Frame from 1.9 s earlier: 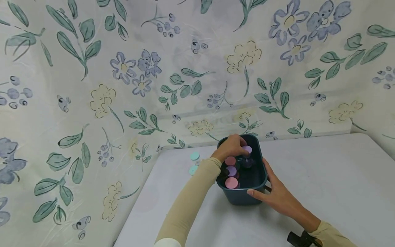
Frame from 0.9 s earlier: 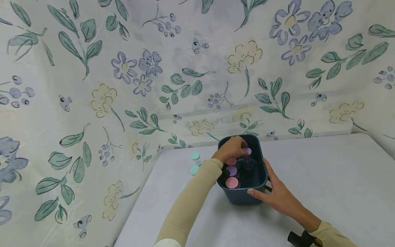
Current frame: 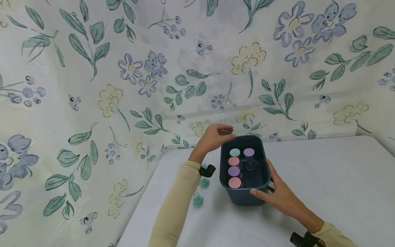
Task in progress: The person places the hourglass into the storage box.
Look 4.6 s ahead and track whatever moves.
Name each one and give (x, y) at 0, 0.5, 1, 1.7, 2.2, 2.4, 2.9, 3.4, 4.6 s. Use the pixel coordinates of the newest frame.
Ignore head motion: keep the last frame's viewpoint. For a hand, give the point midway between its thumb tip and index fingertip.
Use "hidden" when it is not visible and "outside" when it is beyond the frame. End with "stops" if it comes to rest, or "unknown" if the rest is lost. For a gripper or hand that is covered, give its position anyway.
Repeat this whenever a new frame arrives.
teal hourglass: (204, 180) (204, 180) (204, 180) (204, 180) (204, 180) (197, 175) (196, 174) (189, 165) (181, 149)
left hand: (223, 133) (201, 137) (185, 150) (186, 165) (189, 170) (189, 170) (187, 168) (180, 160) (184, 139)

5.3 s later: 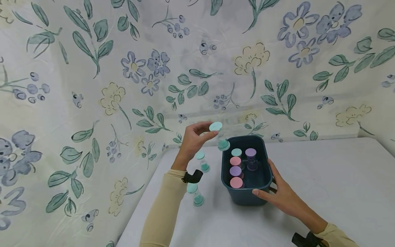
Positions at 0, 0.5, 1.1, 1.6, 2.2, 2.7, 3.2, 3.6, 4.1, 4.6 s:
teal hourglass: (220, 136) (237, 137) (246, 144) (249, 147) (252, 149) (255, 151) (257, 158) (254, 162) (253, 168) (252, 168)
left hand: (206, 128) (223, 130) (234, 136) (238, 138) (242, 139) (245, 143) (246, 151) (244, 155) (241, 160) (241, 161)

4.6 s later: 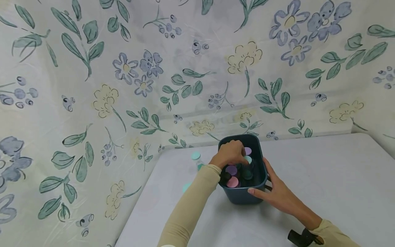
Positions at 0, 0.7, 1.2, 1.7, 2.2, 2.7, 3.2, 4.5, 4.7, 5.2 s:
teal hourglass: (199, 162) (199, 162) (199, 162) (199, 162) (199, 162) (199, 162) (196, 162) (190, 159) (188, 157) (189, 151)
left hand: (236, 160) (233, 143) (203, 132) (182, 140) (180, 149) (182, 153) (186, 154) (180, 152) (179, 149) (180, 142)

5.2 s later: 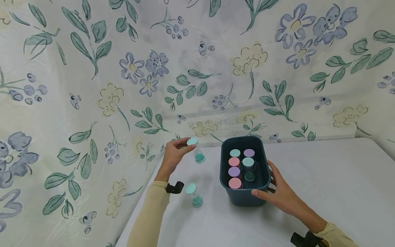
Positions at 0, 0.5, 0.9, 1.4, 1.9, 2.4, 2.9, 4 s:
teal hourglass: (196, 150) (205, 145) (211, 142) (224, 144) (239, 151) (245, 160) (248, 166) (250, 174)
left hand: (184, 142) (192, 136) (198, 134) (212, 136) (227, 143) (233, 151) (237, 158) (239, 167)

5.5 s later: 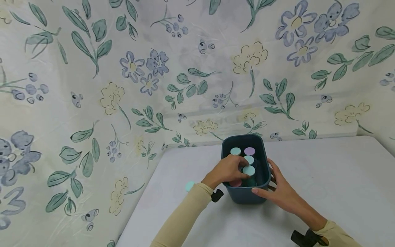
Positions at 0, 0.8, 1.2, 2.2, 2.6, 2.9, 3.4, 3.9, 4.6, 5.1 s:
teal hourglass: (189, 187) (189, 187) (189, 187) (189, 187) (196, 189) (197, 188) (197, 184) (201, 177) (207, 171) (222, 163)
left hand: (238, 170) (214, 153) (195, 154) (185, 183) (185, 185) (185, 185) (183, 180) (188, 170) (199, 156) (213, 151)

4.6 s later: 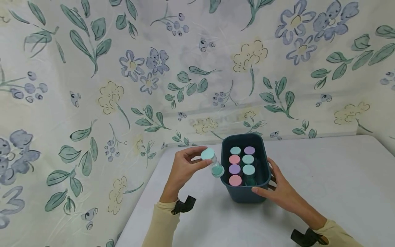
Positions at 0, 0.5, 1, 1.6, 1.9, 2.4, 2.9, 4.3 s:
teal hourglass: (213, 163) (227, 157) (241, 161) (250, 171) (250, 174) (250, 178) stops
left hand: (199, 155) (213, 149) (229, 153) (238, 163) (239, 167) (240, 173) (240, 177) (239, 180)

